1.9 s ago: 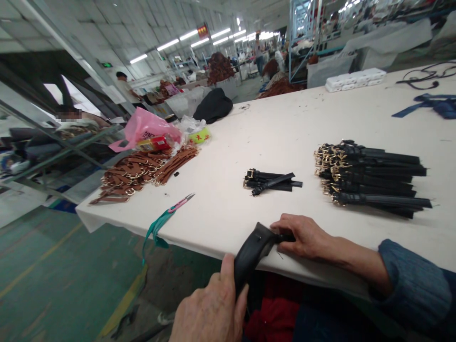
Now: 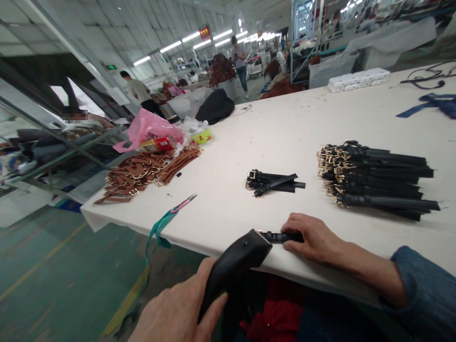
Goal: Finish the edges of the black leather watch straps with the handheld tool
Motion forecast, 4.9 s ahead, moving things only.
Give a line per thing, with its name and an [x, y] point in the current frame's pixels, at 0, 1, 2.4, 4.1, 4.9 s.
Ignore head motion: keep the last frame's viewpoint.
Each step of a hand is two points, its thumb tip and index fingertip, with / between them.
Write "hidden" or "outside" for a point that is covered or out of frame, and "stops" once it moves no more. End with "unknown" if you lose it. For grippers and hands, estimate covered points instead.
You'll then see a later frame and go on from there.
black handheld electric trimmer: [235, 263] [232, 259] [252, 247] hidden [245, 259]
black leather strap with buckle: [285, 237] [283, 241] [296, 235] [297, 236] [292, 240]
left hand: [218, 287]/[220, 269] [215, 285]/[218, 269] [237, 269]/[233, 247] unknown

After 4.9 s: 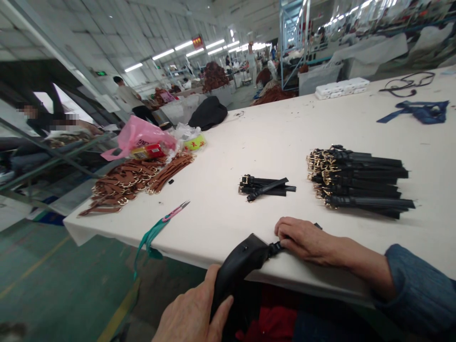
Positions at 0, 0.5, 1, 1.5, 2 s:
black handheld electric trimmer: [238, 265] [257, 257] [269, 248] [266, 251] [244, 240]
black leather strap with buckle: [284, 243] [286, 245] [293, 241] [294, 239] [282, 245]
left hand: [222, 293]/[223, 271] [235, 283]/[240, 266] [250, 270]/[251, 260] [246, 272]/[250, 260] [233, 262]/[231, 250]
right hand: [285, 243]/[284, 244] [284, 238]/[284, 241] [284, 230]/[286, 236] [299, 247]/[284, 236] [297, 247]/[279, 228]

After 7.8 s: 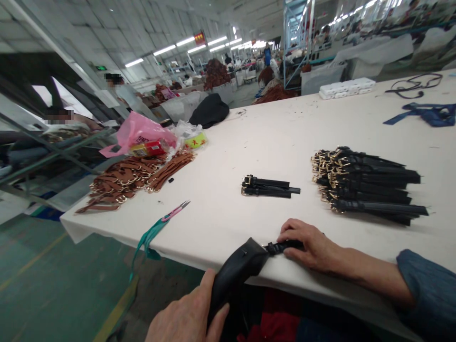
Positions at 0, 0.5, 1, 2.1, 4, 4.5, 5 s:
black handheld electric trimmer: [237, 269] [246, 253] hidden [257, 244] [255, 262] [268, 253] [250, 254]
black leather strap with buckle: [287, 245] [292, 244] [291, 244] [293, 243] [300, 241] [302, 239] [296, 243]
left hand: [220, 299]/[219, 275] [231, 278]/[225, 257] unknown
right hand: [291, 253]/[280, 247] [294, 251]/[282, 247] [294, 252]/[281, 245] [296, 251]/[287, 245] [300, 254]/[291, 245] [302, 252]/[294, 249] [302, 254]/[295, 246]

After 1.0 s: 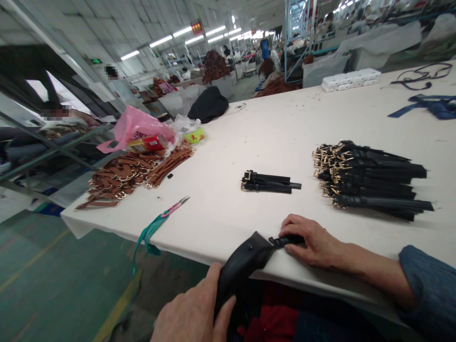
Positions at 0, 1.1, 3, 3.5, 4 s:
black handheld electric trimmer: hidden [256, 241] [254, 258] [267, 250] [248, 251]
black leather strap with buckle: [290, 240] [293, 239] [299, 237] [302, 235] [296, 239]
right hand: [293, 248]/[280, 241] [295, 248]/[286, 241] [299, 251]/[290, 242] [301, 248]/[293, 245] [302, 250]/[294, 243]

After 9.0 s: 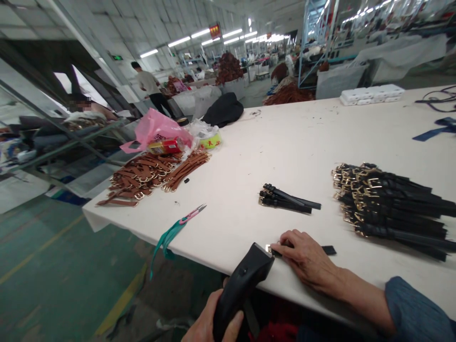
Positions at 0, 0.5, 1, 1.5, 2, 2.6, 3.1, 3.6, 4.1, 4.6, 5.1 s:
black handheld electric trimmer: hidden [257, 270] [259, 269] [261, 271] [264, 259] [268, 257] [247, 269] [252, 285] [253, 283] [258, 274] [256, 273]
black leather strap with buckle: [299, 250] [302, 253] [304, 253] [304, 252] [305, 251] [305, 251] [299, 257] [307, 263] [309, 260] [311, 261] [312, 262]
right hand: [286, 254]/[271, 250] [295, 258]/[286, 245] [302, 258]/[292, 251] [301, 257]/[291, 252] [302, 256]/[293, 251] [301, 256]/[294, 251] [305, 261]/[298, 263] [296, 268]/[292, 267] [292, 258]/[292, 260] [288, 258]/[289, 260] [289, 250]/[290, 256]

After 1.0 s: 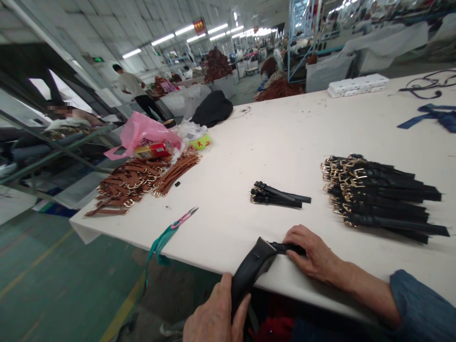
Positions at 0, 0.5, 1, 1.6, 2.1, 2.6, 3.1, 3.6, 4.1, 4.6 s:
black handheld electric trimmer: [251, 269] [253, 270] [255, 258] [259, 256] [238, 270] [244, 285] [245, 283] [249, 274] [247, 273] [244, 268]
black leather strap with buckle: [294, 249] [294, 248] [295, 247] [296, 246] [289, 253] [298, 258] [299, 255] [301, 256] [302, 257] [297, 258]
left hand: [238, 298]/[234, 282] [241, 301]/[237, 280] [247, 281]/[239, 268] [252, 282]/[244, 266] [230, 297]/[227, 287] [234, 316]/[233, 310] [232, 315]/[232, 307] [236, 300]/[234, 278] [234, 297]/[233, 276] [231, 291]/[230, 270]
right hand: [293, 254]/[283, 247] [292, 253]/[282, 248] [293, 252]/[284, 247] [292, 252]/[285, 247] [296, 256]/[289, 259] [287, 265]/[283, 264] [283, 255]/[283, 257] [279, 255]/[280, 257] [280, 248]/[281, 253] [283, 244]/[281, 246]

